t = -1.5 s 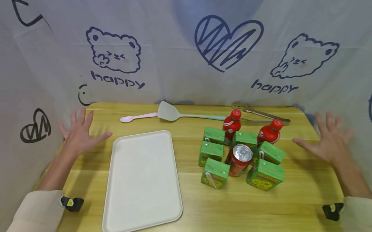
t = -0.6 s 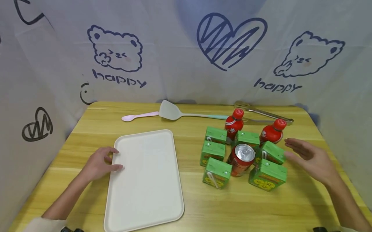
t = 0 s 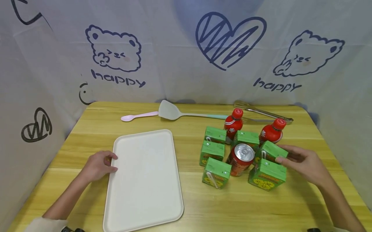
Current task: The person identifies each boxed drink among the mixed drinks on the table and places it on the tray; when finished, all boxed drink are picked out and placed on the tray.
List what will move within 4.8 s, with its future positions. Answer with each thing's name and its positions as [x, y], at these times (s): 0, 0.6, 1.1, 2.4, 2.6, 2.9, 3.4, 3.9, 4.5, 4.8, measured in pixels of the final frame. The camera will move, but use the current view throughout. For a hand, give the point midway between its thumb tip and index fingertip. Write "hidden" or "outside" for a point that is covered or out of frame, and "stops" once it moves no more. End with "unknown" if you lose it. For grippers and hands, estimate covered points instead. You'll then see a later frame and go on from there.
white plastic tray: [144, 177] [153, 174] stops
green drink carton: [271, 155] [271, 155] [271, 154] [281, 146] [284, 142] [284, 136] [251, 134] [215, 134] [170, 142] [152, 144]
left hand: [120, 162] [128, 157] [131, 157] stops
right hand: [271, 150] [270, 150] [269, 151] [281, 141] [285, 137] [284, 132] [254, 130] [219, 128] [171, 135] [153, 138]

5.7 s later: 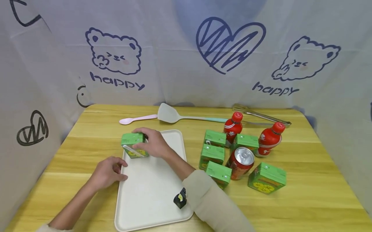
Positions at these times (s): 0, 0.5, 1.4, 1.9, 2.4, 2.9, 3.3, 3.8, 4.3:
right hand: [134, 138] [132, 133] [143, 142] [172, 153] [203, 164] [213, 169] [212, 170] [213, 168] [206, 165]

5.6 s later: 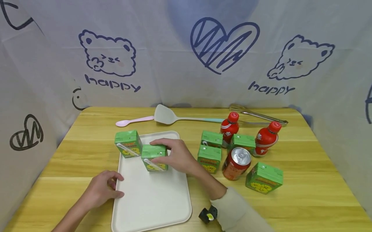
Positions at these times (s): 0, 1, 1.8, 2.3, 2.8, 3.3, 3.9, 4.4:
green drink carton: [155, 158] [128, 161] stops
left hand: [126, 184] [124, 190] [125, 190] [125, 190] [125, 190] [124, 193] [124, 195] [124, 196]
right hand: [151, 150] [124, 154] [125, 153] [128, 150] [163, 148] [218, 155] [258, 161] [260, 169]

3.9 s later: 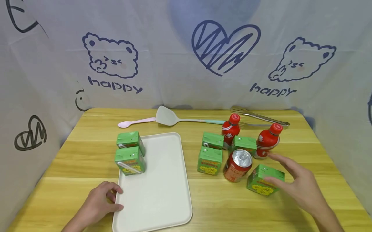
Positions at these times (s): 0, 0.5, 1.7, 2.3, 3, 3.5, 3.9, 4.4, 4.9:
green drink carton: [266, 180] [265, 179] [269, 181] [259, 186] [218, 177] [178, 176] [156, 175] [137, 178] [129, 181]
right hand: [259, 162] [261, 171] [265, 172] [256, 178] [213, 170] [174, 168] [153, 166] [135, 170] [127, 173]

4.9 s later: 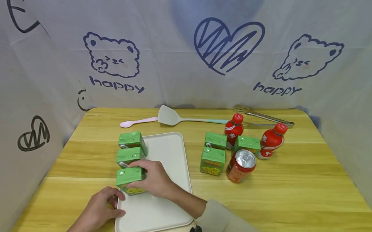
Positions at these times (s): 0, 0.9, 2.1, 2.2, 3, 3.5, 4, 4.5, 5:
right hand: [129, 173] [132, 170] [212, 144] [220, 140] [240, 138] [242, 140] [246, 142] [249, 145] [248, 145]

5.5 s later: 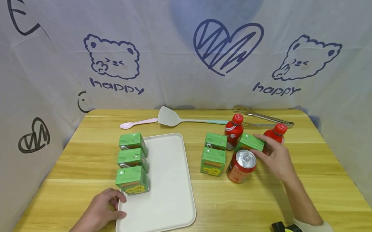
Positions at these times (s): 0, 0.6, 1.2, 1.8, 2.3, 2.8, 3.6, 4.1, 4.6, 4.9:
green drink carton: [249, 144] [251, 141] [248, 135] [226, 132] [196, 133] [170, 138] [160, 142] stops
right hand: [248, 142] [248, 137] [245, 128] [225, 125] [196, 127] [171, 131] [160, 135] [161, 134] [161, 133] [169, 137]

